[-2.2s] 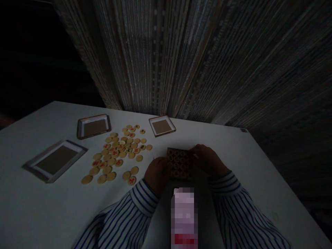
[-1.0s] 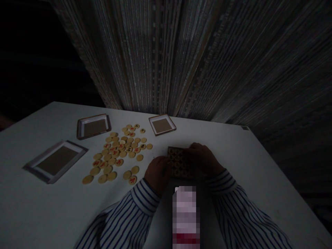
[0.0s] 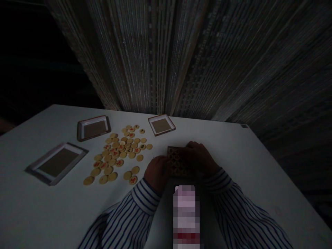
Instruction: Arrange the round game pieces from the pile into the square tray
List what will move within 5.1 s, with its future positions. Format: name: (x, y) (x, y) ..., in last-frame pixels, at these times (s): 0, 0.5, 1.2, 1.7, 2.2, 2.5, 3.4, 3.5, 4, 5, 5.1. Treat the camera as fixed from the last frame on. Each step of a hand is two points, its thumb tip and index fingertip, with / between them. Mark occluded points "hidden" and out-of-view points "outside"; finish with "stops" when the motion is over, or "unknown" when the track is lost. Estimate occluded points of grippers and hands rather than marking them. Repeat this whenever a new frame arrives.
left hand: (169, 164)/(169, 160) (168, 164)/(170, 160) (167, 178)/(170, 169) (165, 177)/(170, 172) (164, 176)/(168, 172) (165, 177)/(169, 173) (141, 206)/(144, 201) (140, 206)/(143, 202) (126, 208)/(129, 200) (120, 195)/(126, 184) (120, 195)/(126, 184)
right hand: (183, 153)/(181, 152) (179, 153)/(178, 153) (198, 178)/(190, 167) (197, 178)/(190, 170) (195, 177)/(191, 170) (196, 178)/(191, 175) (205, 176)/(202, 177) (204, 176)/(202, 176) (185, 183)/(184, 180) (134, 185)/(139, 184) (131, 185)/(138, 183)

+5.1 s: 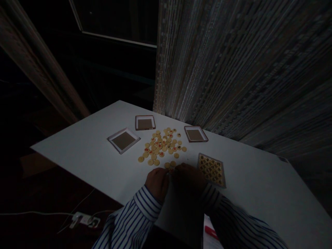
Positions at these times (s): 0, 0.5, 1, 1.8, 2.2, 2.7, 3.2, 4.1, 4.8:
round wooden game piece with red character: (172, 170) (172, 170) (173, 170) (174, 176) (178, 177) (185, 178) (194, 180) (215, 179) hidden
left hand: (166, 177)/(170, 171) (167, 177)/(170, 172) (167, 177)/(171, 173) (173, 173)/(176, 173) (181, 176)/(178, 174) (191, 181)/(182, 178) (199, 181)/(190, 179) (218, 180)/(214, 178) (217, 171)/(216, 170)
right hand: (174, 173)/(176, 174) (173, 171)/(174, 173) (175, 171)/(175, 172) (178, 182)/(176, 178) (182, 182)/(178, 178) (188, 185)/(183, 179) (197, 187)/(192, 181) (222, 187)/(219, 181) (227, 182)/(226, 177)

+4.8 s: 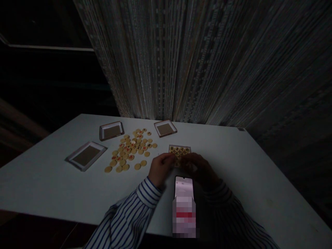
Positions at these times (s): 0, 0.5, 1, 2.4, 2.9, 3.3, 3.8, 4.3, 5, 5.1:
left hand: (175, 157)/(176, 157) (168, 155)/(170, 153) (168, 158)/(170, 154) stops
right hand: (183, 164)/(181, 160) (188, 162)/(186, 157) (190, 162)/(188, 157) (192, 162)/(190, 159) (191, 163)/(188, 159) (191, 162)/(189, 159) (190, 164)/(188, 162) (190, 165)/(188, 163) stops

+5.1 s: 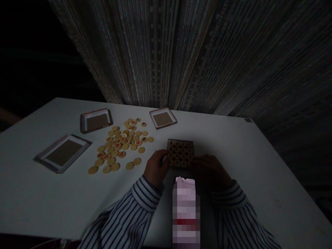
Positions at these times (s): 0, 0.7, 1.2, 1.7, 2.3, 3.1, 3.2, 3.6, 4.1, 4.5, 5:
left hand: (167, 158)/(170, 153) (167, 158)/(170, 153) (167, 159)/(170, 153) (167, 159)/(170, 153) (167, 158)/(170, 153) (165, 159)/(169, 153) (165, 159)/(169, 154) (165, 158)/(167, 153) (162, 156)/(164, 155) (158, 159)/(160, 157) (131, 163)/(134, 161)
right hand: (192, 166)/(190, 164) (192, 167)/(190, 165) (192, 166)/(189, 164) (193, 167)/(190, 165) (197, 161)/(194, 159) (196, 158)/(191, 153) (195, 159)/(191, 153) (198, 157)/(194, 153) (199, 157)/(195, 154) (202, 155)/(199, 152) (199, 155)/(197, 153)

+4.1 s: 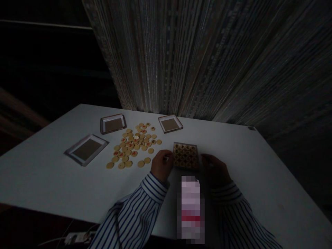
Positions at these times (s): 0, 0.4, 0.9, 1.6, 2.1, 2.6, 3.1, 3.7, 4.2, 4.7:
left hand: (171, 156)/(172, 155) (167, 157)/(169, 156) (145, 159)/(148, 158) (128, 158)/(131, 155) (111, 158)/(114, 155) (108, 155)/(111, 152) (118, 156)/(119, 153) stops
right hand: (203, 159)/(200, 156) (206, 156)/(203, 154) (203, 155)/(201, 154) (177, 155)/(175, 154) (162, 158)/(161, 160) (149, 157)/(150, 159) (139, 158)/(140, 155) (131, 155)/(134, 153) stops

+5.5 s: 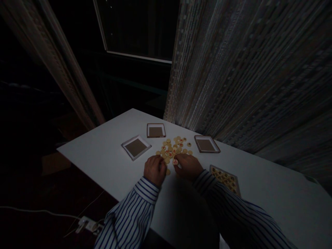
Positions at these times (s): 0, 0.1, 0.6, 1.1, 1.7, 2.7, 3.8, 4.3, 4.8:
round wooden game piece with red character: (175, 162) (176, 162) (180, 162) (183, 163) (188, 167) (198, 170) (215, 174) (219, 174) (224, 176)
left hand: (163, 162)/(164, 160) (163, 162)/(164, 160) (165, 161)/(166, 159) (173, 163)/(175, 161) (184, 166)/(186, 164) (196, 168)/(196, 167) (212, 172)/(211, 170) (216, 173)/(215, 171) (219, 173)/(219, 173)
right hand: (176, 164)/(175, 160) (177, 164)/(175, 160) (181, 165)/(179, 161) (183, 167)/(181, 161) (188, 169)/(186, 165) (198, 172)/(196, 167) (215, 177)/(211, 171) (219, 177)/(216, 172) (223, 177)/(219, 173)

